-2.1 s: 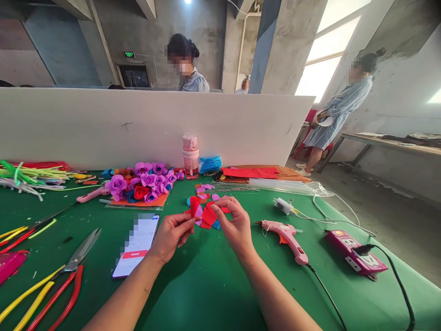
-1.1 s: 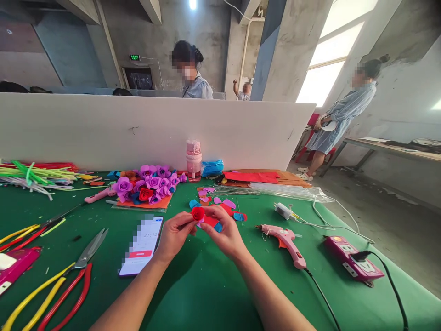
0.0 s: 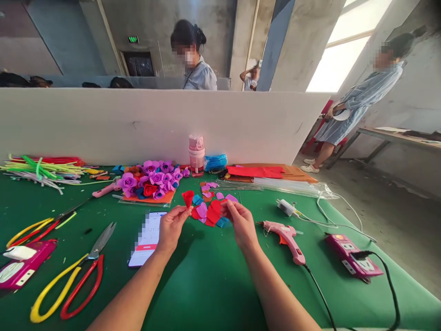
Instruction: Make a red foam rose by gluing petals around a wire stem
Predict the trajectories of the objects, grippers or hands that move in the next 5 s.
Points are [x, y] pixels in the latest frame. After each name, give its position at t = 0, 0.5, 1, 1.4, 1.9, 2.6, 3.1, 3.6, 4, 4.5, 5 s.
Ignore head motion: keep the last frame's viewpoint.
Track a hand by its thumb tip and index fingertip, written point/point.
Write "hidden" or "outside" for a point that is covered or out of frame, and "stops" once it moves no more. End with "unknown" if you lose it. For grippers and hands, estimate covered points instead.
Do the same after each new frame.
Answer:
stack of red foam petals: [214, 212] [214, 212] [215, 209] [221, 203] [220, 203] [218, 204] [218, 207] stops
left hand: [191, 211]/[191, 210] [197, 215]/[197, 213] [197, 215]/[199, 218] stops
right hand: [228, 201]/[221, 206] [228, 205]/[225, 208] [221, 208]/[221, 208] [230, 199]/[225, 195] [214, 213]/[212, 216] [222, 195]/[223, 199] [224, 201]/[223, 204] [220, 209]/[220, 210] stops

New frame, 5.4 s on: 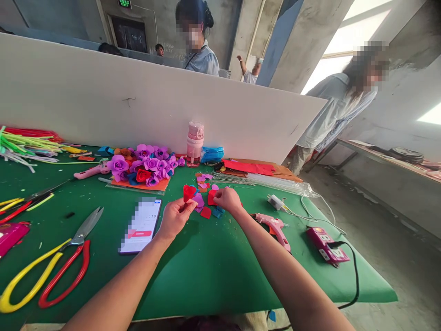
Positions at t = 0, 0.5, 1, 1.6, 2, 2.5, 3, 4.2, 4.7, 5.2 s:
red foam rosebud on wire stem: [189, 193] [188, 193] [186, 193] [188, 194] [189, 186] [196, 227] stops
stack of red foam petals: [213, 198] [218, 195] [220, 196] [219, 195] [216, 197] [215, 197] [217, 207] [187, 254] [181, 247] [186, 241]
left hand: [197, 203]/[197, 208] [197, 204]/[197, 208] [196, 203]/[197, 207] [197, 203]/[198, 208] [196, 203]/[195, 202] [178, 234]/[182, 241] [176, 229]/[179, 220] [177, 253]/[194, 245] [181, 248]/[184, 247] [186, 243]/[186, 242]
right hand: [218, 199]/[216, 202] [223, 188]/[223, 189] [226, 189]/[230, 190] [221, 192]/[221, 195] [224, 196]/[224, 193] [225, 199]/[225, 199] [218, 206]/[217, 205] [192, 246]/[192, 247] [190, 246]/[192, 244] [198, 240]/[194, 241]

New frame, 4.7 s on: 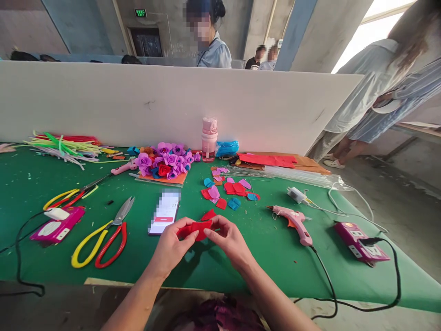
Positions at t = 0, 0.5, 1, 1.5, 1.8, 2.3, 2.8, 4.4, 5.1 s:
scissors with red and yellow handles: [111, 231] [111, 231] [111, 231] [111, 231] [111, 231] [111, 231] [111, 231] [120, 237] [199, 258]
stack of red foam petals: [198, 230] [202, 225] [203, 222] [203, 224] [212, 223] [208, 228] [205, 225] [222, 212] [231, 213]
left hand: [198, 230]/[201, 230] [202, 225]/[202, 225] [204, 221]/[203, 221] [200, 220]/[199, 223] [216, 249]/[219, 248] [204, 228]/[204, 230] [196, 227]/[201, 227] [139, 250]/[154, 231] [206, 266]/[219, 248]
right hand: [206, 228]/[208, 228] [213, 225]/[210, 226] [215, 223]/[210, 223] [211, 223]/[207, 225] [211, 222]/[209, 225] [216, 221]/[205, 226] [215, 226]/[210, 220] [222, 206]/[223, 215] [230, 205]/[232, 213]

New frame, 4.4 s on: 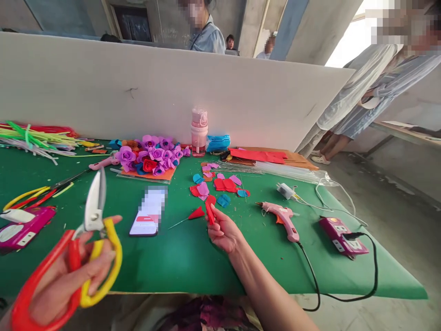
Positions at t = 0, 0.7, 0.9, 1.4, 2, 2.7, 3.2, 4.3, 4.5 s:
scissors with red and yellow handles: [86, 246] [180, 266] [181, 265] [181, 266] [182, 266] [181, 265] [185, 268] [190, 268] [190, 268]
stack of red foam petals: [210, 211] [219, 212] stops
left hand: [112, 258]/[134, 234] [188, 274]/[205, 251] [188, 272]/[205, 251] [189, 274]/[206, 251] [190, 274]/[207, 251] [189, 274]/[205, 253] [193, 276]/[208, 254] [197, 275]/[214, 255] [198, 274]/[214, 254]
right hand: [210, 204]/[211, 214] [219, 203]/[220, 212] [220, 202]/[222, 213] [220, 202]/[222, 214] [219, 202]/[221, 212] [225, 200]/[225, 212] [221, 202]/[219, 212] stops

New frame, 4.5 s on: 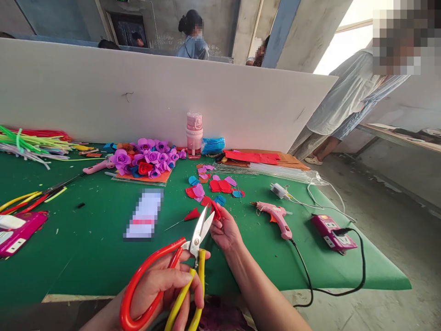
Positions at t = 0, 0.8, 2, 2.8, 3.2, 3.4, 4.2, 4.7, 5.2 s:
scissors with red and yellow handles: [184, 264] [181, 257] [181, 255] [182, 254] [181, 254] [180, 254] [176, 246] [79, 231] [75, 232]
stack of red foam petals: [216, 211] [210, 211] [208, 205] [208, 206] [208, 206] [208, 206] [205, 208] [200, 209] [218, 188]
left hand: [192, 272]/[208, 252] [190, 260]/[204, 243] [190, 266]/[205, 242] [191, 253]/[204, 238] [190, 254]/[204, 245] [188, 255]/[202, 244] [184, 245]/[198, 232] [91, 228]/[84, 226] [87, 222]/[84, 225]
right hand: [216, 203]/[215, 209] [218, 201]/[216, 213] [207, 208]/[206, 215] [207, 209]/[208, 216] [207, 208]/[209, 216] [207, 209]/[207, 215] [205, 211]/[205, 217] [199, 213]/[198, 218] [218, 190]/[220, 195]

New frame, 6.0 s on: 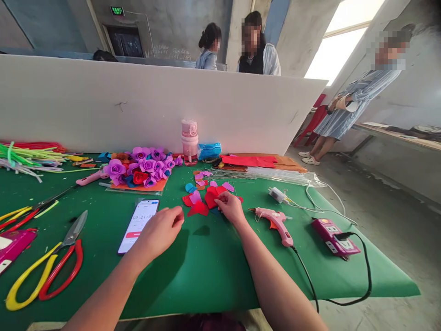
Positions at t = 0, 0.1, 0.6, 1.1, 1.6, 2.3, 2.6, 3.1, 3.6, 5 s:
red foam rosebud on wire stem: [195, 210] [201, 189] [197, 183] [200, 188] [188, 181] [212, 208] [213, 211] [212, 210] stops
single red foam petal: hidden hidden hidden hidden [211, 193] [209, 237] [208, 237] stops
pink hot glue gun: [276, 221] [276, 221] [276, 221] [276, 221] [276, 221] [276, 221] [276, 221] [276, 221] [276, 221] [231, 236]
left hand: [179, 220]/[181, 226] [192, 206]/[191, 211] [197, 198]/[194, 203] [198, 201]/[196, 206] [193, 197]/[192, 200] [209, 230]/[204, 228] [208, 232]/[204, 231] [208, 231]/[204, 231] [207, 231]/[205, 231] [202, 230]/[201, 231]
right hand: [216, 200]/[217, 200] [218, 200]/[217, 201] [224, 194]/[220, 196] [221, 197]/[219, 199] [217, 190]/[219, 195] [275, 214]/[269, 213] [300, 229]/[302, 229] [264, 225]/[263, 229] [291, 224]/[290, 237] [232, 252]/[233, 252]

